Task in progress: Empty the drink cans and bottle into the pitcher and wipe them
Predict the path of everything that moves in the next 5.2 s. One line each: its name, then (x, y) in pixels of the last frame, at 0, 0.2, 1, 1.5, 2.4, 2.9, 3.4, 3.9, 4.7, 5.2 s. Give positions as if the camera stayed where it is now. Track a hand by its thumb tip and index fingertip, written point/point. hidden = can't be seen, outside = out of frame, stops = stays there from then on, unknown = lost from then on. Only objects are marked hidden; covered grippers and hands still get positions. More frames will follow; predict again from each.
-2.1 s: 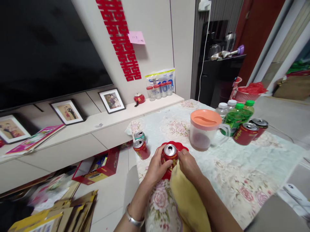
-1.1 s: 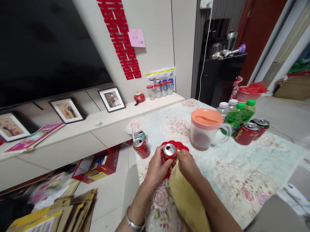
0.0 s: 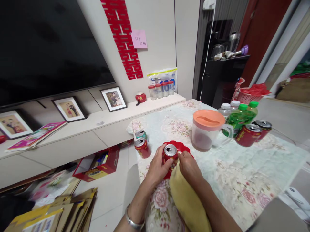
right hand: (179, 159)/(175, 158) (181, 153)/(178, 147) (181, 161)/(176, 158) (180, 155)/(177, 147) (180, 156)/(179, 147) (181, 158)/(175, 153) (181, 155)/(179, 148) (181, 159)/(175, 155) (182, 156)/(177, 147) (181, 159)/(176, 155)

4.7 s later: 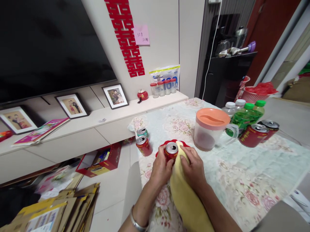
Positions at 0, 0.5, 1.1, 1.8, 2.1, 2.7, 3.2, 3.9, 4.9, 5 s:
right hand: (183, 155)/(179, 146) (183, 158)/(178, 154) (184, 156)/(180, 151) (180, 157)/(179, 151) (183, 159)/(179, 155) (182, 155)/(181, 150) (183, 159)/(177, 155) (182, 157)/(180, 149) stops

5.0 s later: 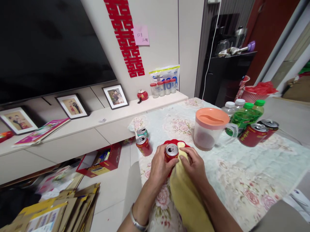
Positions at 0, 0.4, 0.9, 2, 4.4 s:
red drink can: (171, 154) (172, 155) (170, 154) (171, 155) (185, 159)
yellow cloth: (187, 193) (188, 198) (188, 194) (188, 194) (193, 203)
left hand: (176, 158)/(171, 146) (177, 160)/(170, 146) (174, 160)/(170, 144) (175, 160)/(171, 147) (193, 161)/(181, 145)
right hand: (182, 156)/(181, 150) (182, 160)/(177, 157) (182, 156)/(180, 151) (183, 156)/(181, 150) (187, 148)/(181, 157)

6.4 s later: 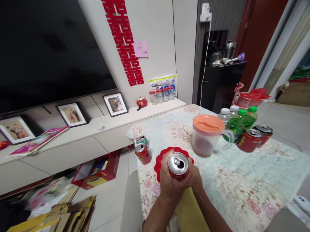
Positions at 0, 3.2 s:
red drink can: (178, 168) (156, 160)
yellow cloth: (190, 210) (172, 212)
left hand: (188, 166)/(171, 151) (166, 159)/(148, 149)
right hand: (187, 156)/(180, 167) (162, 220)/(162, 209)

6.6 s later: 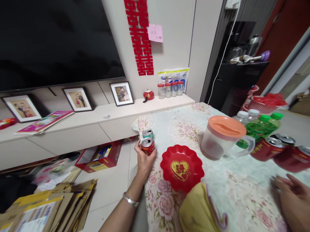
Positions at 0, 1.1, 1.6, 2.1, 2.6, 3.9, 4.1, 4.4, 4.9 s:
red drink can: (148, 147) (179, 152) stops
clear pitcher with orange lid: (221, 138) (221, 138) (221, 138) (224, 143) (221, 153) (211, 150) stops
left hand: (156, 149)/(140, 140) (183, 159)/(176, 145) (185, 160)/(178, 145) (185, 160)/(178, 145) stops
right hand: (274, 178)/(281, 172) (267, 174)/(270, 171) (244, 142)/(240, 143) (249, 132)/(254, 144) (229, 137)/(244, 147) (206, 134)/(223, 141) (206, 134)/(224, 140) (204, 134)/(223, 139) (202, 133)/(222, 138)

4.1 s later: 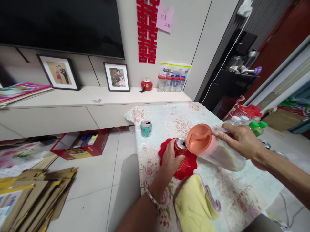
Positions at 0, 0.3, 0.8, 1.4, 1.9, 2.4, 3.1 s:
right hand: (214, 133)/(227, 140) (213, 132)/(227, 138) (211, 131)/(226, 137) (210, 130)/(224, 136) (209, 129)/(223, 135) (207, 128)/(220, 134) unknown

